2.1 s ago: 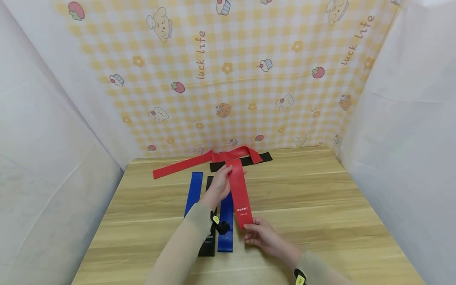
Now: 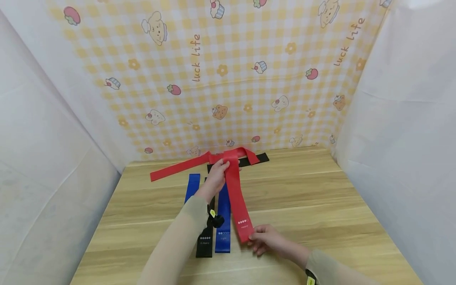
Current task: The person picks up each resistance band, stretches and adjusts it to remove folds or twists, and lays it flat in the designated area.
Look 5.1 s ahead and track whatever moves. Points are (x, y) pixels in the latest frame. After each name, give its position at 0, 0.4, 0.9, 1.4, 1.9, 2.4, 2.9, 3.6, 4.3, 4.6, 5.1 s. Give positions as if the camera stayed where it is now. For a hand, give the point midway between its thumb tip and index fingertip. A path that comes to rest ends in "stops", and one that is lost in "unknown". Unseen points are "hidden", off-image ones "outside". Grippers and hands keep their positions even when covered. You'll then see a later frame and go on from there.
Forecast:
red resistance band: (237, 196) (237, 193) (238, 195) (238, 196) (239, 198) (239, 199) (240, 199) (242, 202) (242, 205) stops
left hand: (228, 160) (230, 161) (231, 164) (230, 163) (230, 164) (231, 164) (232, 165) (237, 171) (238, 174) stops
right hand: (246, 241) (246, 242) (247, 244) (247, 244) (248, 246) (248, 246) (247, 247) (247, 249) (245, 251) stops

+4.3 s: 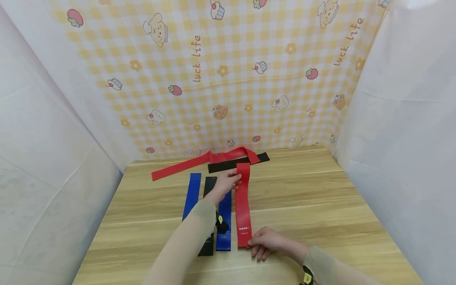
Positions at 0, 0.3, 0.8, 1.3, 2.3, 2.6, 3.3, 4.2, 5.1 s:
left hand: (239, 174) (240, 176) (239, 177) (240, 179) (240, 184) (240, 186) (239, 187) stops

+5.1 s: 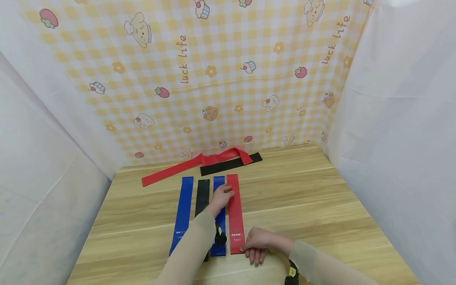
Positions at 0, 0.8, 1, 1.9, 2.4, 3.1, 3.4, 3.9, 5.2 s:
red resistance band: (230, 154) (230, 154) (230, 154) (230, 154) (228, 153) (216, 158) (214, 159) (210, 163) (205, 162)
left hand: (230, 189) (223, 182) (218, 180) (217, 183) (217, 182) (217, 173) (215, 172) (206, 168) (198, 162)
right hand: (242, 257) (243, 215) (243, 188) (241, 173) (239, 165) (219, 167) (212, 171) (212, 164) (204, 160)

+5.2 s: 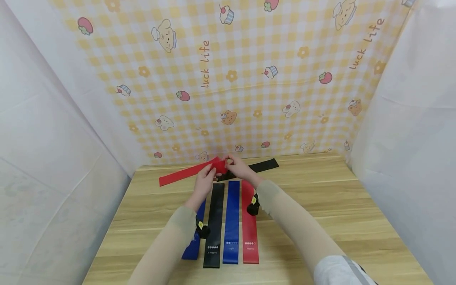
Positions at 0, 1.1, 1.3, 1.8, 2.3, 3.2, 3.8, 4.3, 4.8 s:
red resistance band: (221, 166) (224, 160) (226, 165) (233, 176) (240, 187) (248, 200) (252, 206) (256, 209) (258, 209)
left hand: (214, 166) (210, 148) (209, 146) (210, 148) (214, 157) (224, 166) (230, 170) (235, 172) (239, 170)
right hand: (221, 164) (225, 163) (228, 172) (243, 194) (256, 211) (264, 228) (267, 235) (269, 239) (270, 242)

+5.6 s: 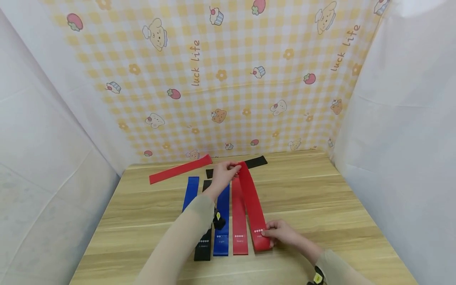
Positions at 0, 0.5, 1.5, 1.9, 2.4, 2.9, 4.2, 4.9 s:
red resistance band: (252, 203) (254, 206) (255, 209) stops
left hand: (238, 166) (242, 169) (245, 172) (246, 174) (247, 176) (247, 177) (248, 181) (248, 183)

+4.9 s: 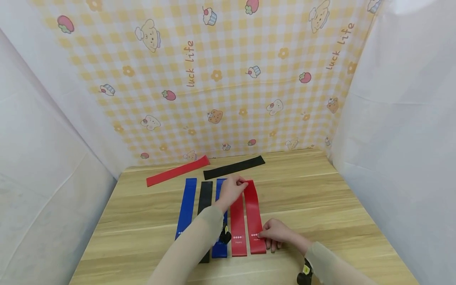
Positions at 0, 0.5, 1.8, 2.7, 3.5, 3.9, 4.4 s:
left hand: (245, 184) (247, 190) (250, 195) (218, 180) (207, 181) stops
right hand: (259, 242) (260, 240) (260, 242) (259, 188) (261, 173) (260, 170) (259, 167)

